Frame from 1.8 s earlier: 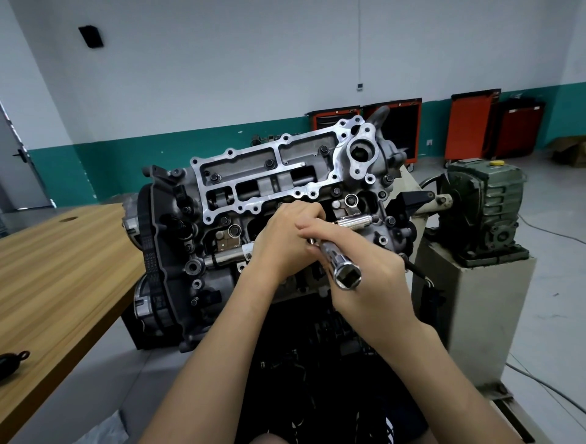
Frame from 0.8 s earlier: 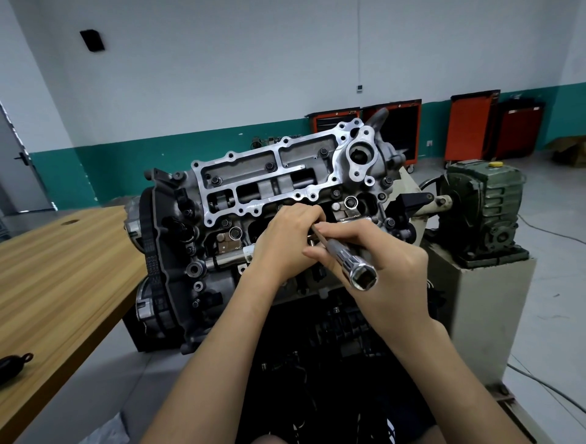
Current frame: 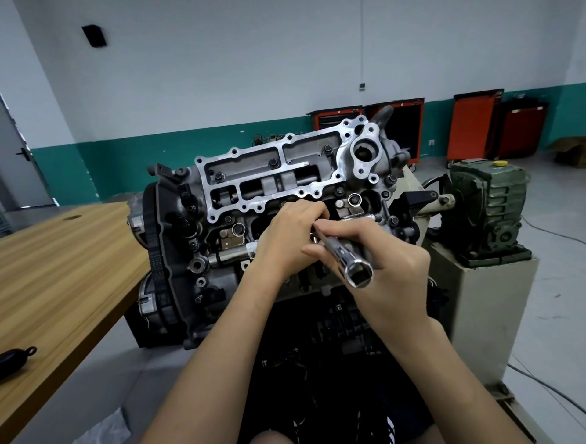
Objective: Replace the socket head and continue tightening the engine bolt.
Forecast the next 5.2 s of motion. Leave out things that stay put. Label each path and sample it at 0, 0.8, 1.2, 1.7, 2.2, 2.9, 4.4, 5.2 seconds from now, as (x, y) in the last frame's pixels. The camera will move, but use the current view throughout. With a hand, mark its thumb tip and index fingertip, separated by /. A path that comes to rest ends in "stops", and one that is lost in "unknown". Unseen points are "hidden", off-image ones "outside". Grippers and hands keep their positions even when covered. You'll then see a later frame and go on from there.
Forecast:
right hand: (318, 244)/(329, 222) (320, 246)/(330, 221) (318, 241)/(327, 223) (327, 244)/(327, 219) (329, 247)/(324, 220) (323, 243)/(329, 221) (324, 242)/(326, 220) (328, 245)/(324, 222)

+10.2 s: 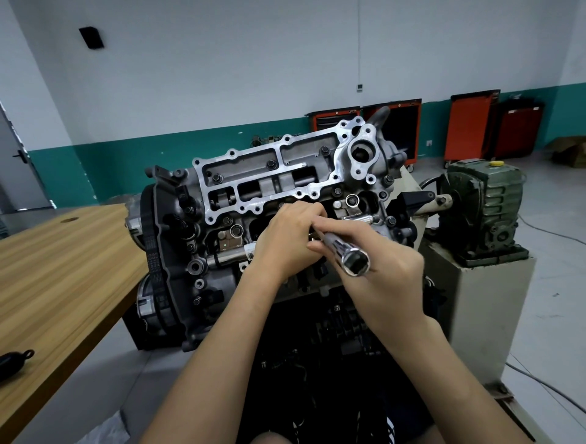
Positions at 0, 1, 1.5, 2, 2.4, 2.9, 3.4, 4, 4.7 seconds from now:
chrome socket extension bar: (331, 241) (328, 251) (332, 251) (330, 252) (333, 250) (331, 250) (331, 247) (377, 195) hidden
left hand: (323, 234)/(321, 225) (325, 235)/(322, 227) (321, 230)/(321, 225) (321, 231)/(320, 225) (321, 231)/(321, 225) (321, 230)/(322, 225) (322, 230)/(321, 225) (327, 221)/(329, 214) unknown
right hand: (324, 245)/(326, 222) (314, 250)/(316, 226) (320, 249)/(319, 224) (315, 247)/(325, 225) (314, 247)/(325, 225) (318, 250)/(315, 224) (317, 248)/(323, 224) (356, 195)/(362, 182) unknown

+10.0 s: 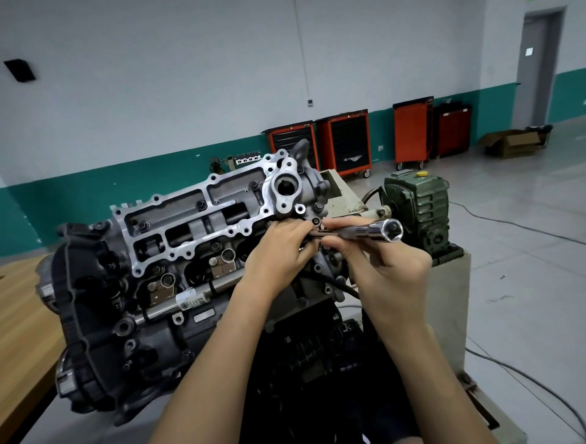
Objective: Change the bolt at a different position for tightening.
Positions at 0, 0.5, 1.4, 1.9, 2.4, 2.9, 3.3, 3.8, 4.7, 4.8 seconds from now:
chrome socket extension bar: (337, 233) (340, 242) (337, 245) (338, 240) (344, 242) (344, 247) (342, 246) (343, 244) stops
right hand: (335, 236)/(337, 224) (332, 243)/(337, 230) (330, 248)/(323, 233) (335, 245)/(331, 231) (331, 243)/(340, 233) (331, 244)/(338, 232) (332, 244)/(339, 234) (338, 248)/(336, 232) (334, 245)/(335, 235) (331, 242)/(340, 230)

